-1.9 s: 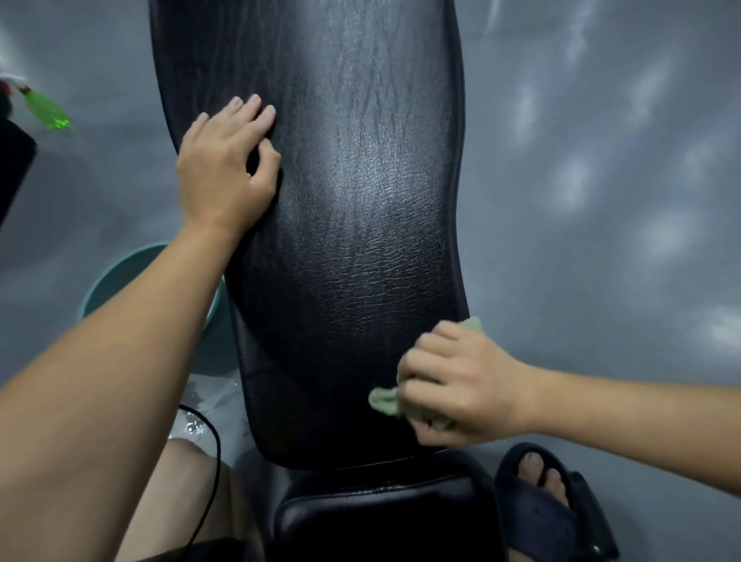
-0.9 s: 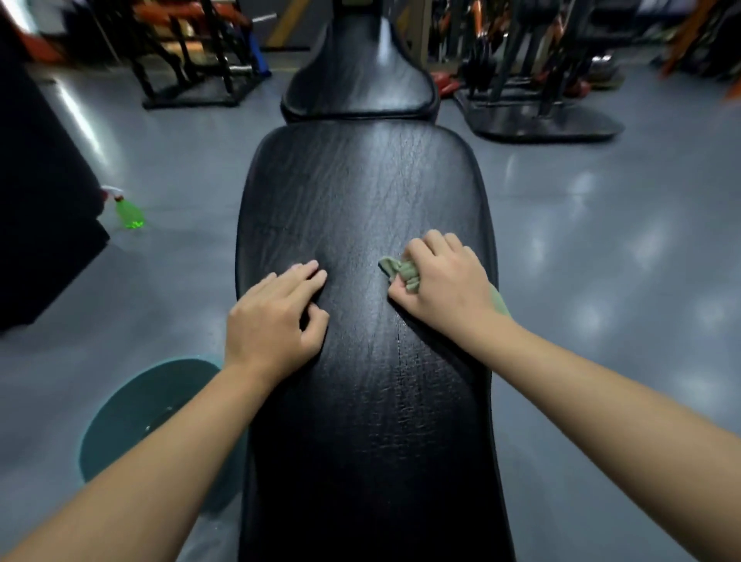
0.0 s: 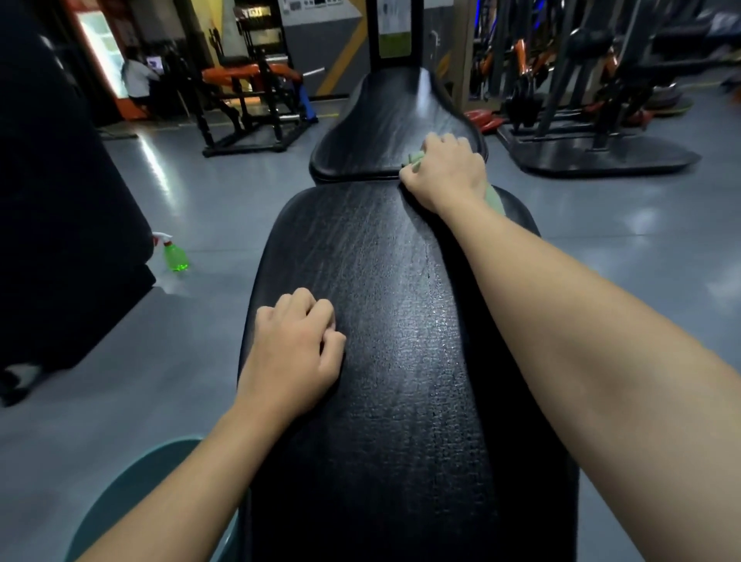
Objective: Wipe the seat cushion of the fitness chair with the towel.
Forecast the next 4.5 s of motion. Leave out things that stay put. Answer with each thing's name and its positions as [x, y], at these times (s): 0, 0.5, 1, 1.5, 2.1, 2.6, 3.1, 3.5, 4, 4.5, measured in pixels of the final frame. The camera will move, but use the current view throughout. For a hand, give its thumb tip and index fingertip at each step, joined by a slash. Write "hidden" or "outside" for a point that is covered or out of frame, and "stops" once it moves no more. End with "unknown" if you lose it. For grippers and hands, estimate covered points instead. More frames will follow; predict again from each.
light green towel: [417, 161] [435, 266] [479, 497] outside outside outside outside [432, 420] [415, 213] [398, 180]
left hand: [326, 329]/[321, 338] [326, 327]/[320, 337] [355, 351]/[336, 335] [334, 417]/[337, 362] [362, 456]/[371, 398] [357, 451]/[365, 389] [355, 446]/[363, 386] [340, 448]/[341, 397] [322, 321]/[310, 316] [309, 316]/[282, 306]
right hand: [411, 164]/[430, 152] [418, 273]/[433, 263] [464, 506]/[474, 481] outside outside outside outside [417, 423]/[440, 405] [411, 212]/[426, 204] [392, 176]/[405, 170]

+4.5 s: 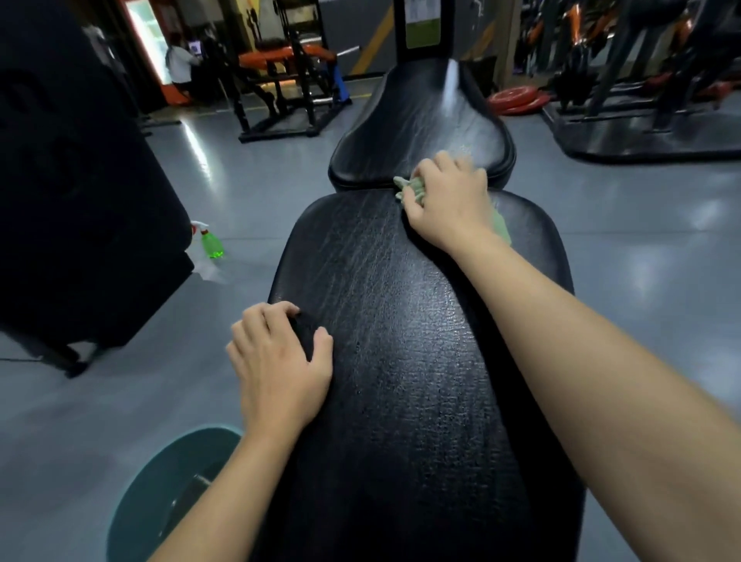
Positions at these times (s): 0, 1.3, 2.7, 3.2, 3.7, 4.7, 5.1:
light green towel: [415, 189] [399, 234] [374, 305] [387, 321] [384, 317] [379, 332] [366, 441]
left hand: [318, 332]/[293, 319] [307, 320]/[264, 303] [310, 325]/[263, 301] stops
right hand: [408, 186]/[422, 178] [388, 243]/[396, 232] [373, 313]/[386, 295] [387, 331]/[399, 311] [382, 327]/[396, 311] [384, 339]/[385, 312] [368, 442]/[365, 414]

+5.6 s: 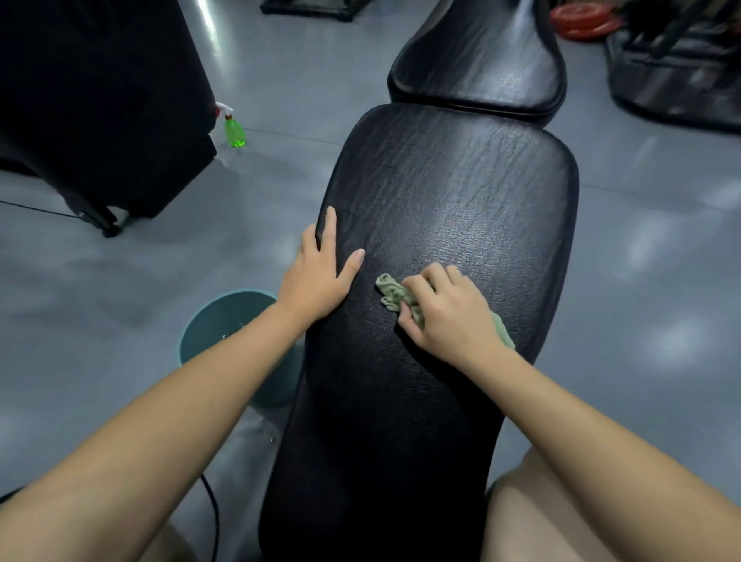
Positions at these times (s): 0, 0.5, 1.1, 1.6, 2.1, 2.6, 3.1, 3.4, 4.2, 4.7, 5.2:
light green towel: [402, 298] [403, 277] [418, 262] [426, 279] [399, 332] [378, 381] [346, 491] [340, 445] [337, 527] [355, 424] [414, 241]
left hand: [360, 251]/[329, 209] [339, 268]/[325, 229] [337, 267]/[325, 230] [339, 269]/[313, 233] [338, 268]/[309, 244] [333, 270]/[311, 249] [336, 272]/[310, 246] [342, 309]/[305, 271] [336, 323]/[308, 296] [336, 313]/[310, 295] [356, 211]/[333, 208]
right hand: [405, 299]/[414, 287] [404, 281]/[412, 269] [414, 266]/[426, 255] [424, 289]/[439, 272] [405, 337]/[418, 317] [392, 383]/[397, 359] [368, 494]/[371, 470] [357, 475]/[364, 451] [354, 545]/[347, 514] [354, 436]/[361, 415] [430, 252]/[430, 236]

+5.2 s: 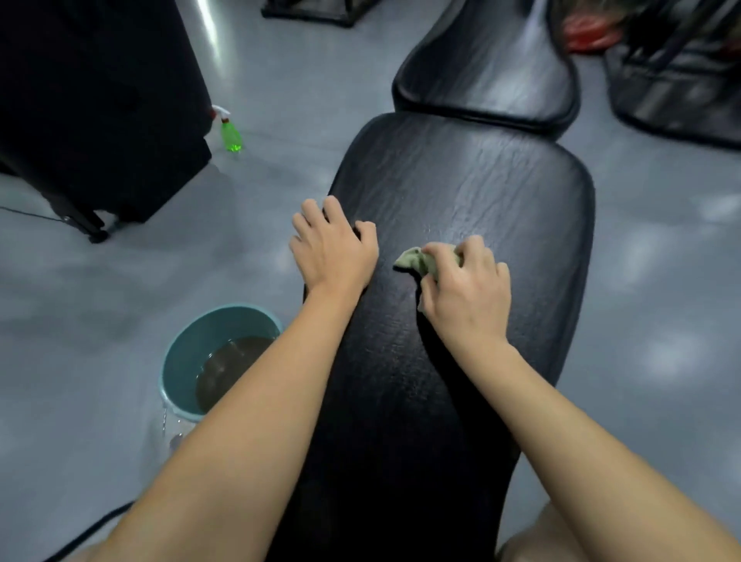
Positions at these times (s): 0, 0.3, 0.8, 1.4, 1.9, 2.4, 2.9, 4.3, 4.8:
light green towel: [419, 262] [448, 161] [444, 118] [443, 118] [434, 165] [440, 159] [427, 155] [392, 290] [421, 193]
left hand: [357, 228]/[332, 224] [357, 215]/[334, 226] [354, 212]/[338, 226] [353, 216]/[338, 225] [351, 220]/[337, 227] [343, 223]/[334, 228] [343, 225]/[336, 229] [339, 229]/[333, 237] [322, 276]/[331, 268]
right hand: [437, 275]/[437, 257] [458, 169]/[467, 159] [448, 132]/[437, 126] [443, 119]/[443, 123] [428, 170]/[436, 172] [435, 168]/[436, 166] [433, 166]/[439, 160] [393, 296]/[399, 285] [419, 199]/[427, 195]

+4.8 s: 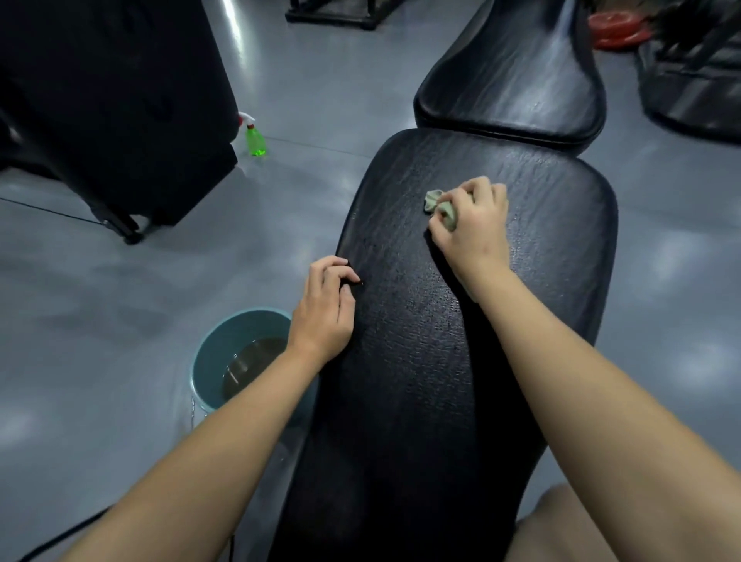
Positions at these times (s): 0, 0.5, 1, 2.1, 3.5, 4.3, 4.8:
light green towel: [441, 207] [405, 305] [396, 325] [398, 342] [382, 411] [334, 551] outside
left hand: [344, 287]/[353, 279] [349, 293]/[352, 281] [342, 291]/[337, 277] [350, 277]/[334, 265] [362, 331]/[325, 268] [352, 336]/[322, 274] [353, 335]/[344, 298]
right hand: [438, 214]/[447, 210] [406, 307]/[414, 300] [394, 330]/[401, 321] [401, 346]/[409, 336] [380, 423]/[377, 398] outside/[340, 552] outside

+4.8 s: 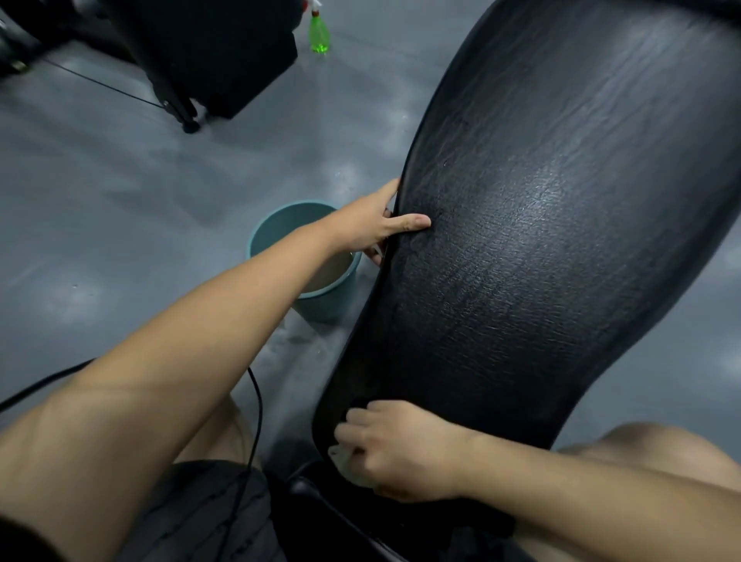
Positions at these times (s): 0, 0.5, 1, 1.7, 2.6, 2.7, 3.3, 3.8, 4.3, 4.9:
light green towel: [347, 461] [368, 438] [395, 354] [485, 173] [515, 82] [517, 77] [536, 14] [507, 82] [509, 84] [493, 129]
left hand: [428, 219]/[420, 183] [424, 217]/[416, 193] [425, 217]/[417, 202] [421, 116]/[415, 132] [434, 102]/[417, 134] [435, 102]/[417, 133] [433, 103]/[425, 134] [432, 103]/[422, 135] [431, 103]/[424, 134] [429, 112]/[421, 138]
right hand: [362, 473]/[372, 466] [385, 467]/[386, 445] [396, 381]/[387, 354] [485, 186]/[490, 169] [518, 91]/[523, 85] [515, 87]/[521, 85] [532, 31]/[549, 28] [504, 94]/[522, 88] [503, 91]/[523, 90] [489, 135]/[504, 133]

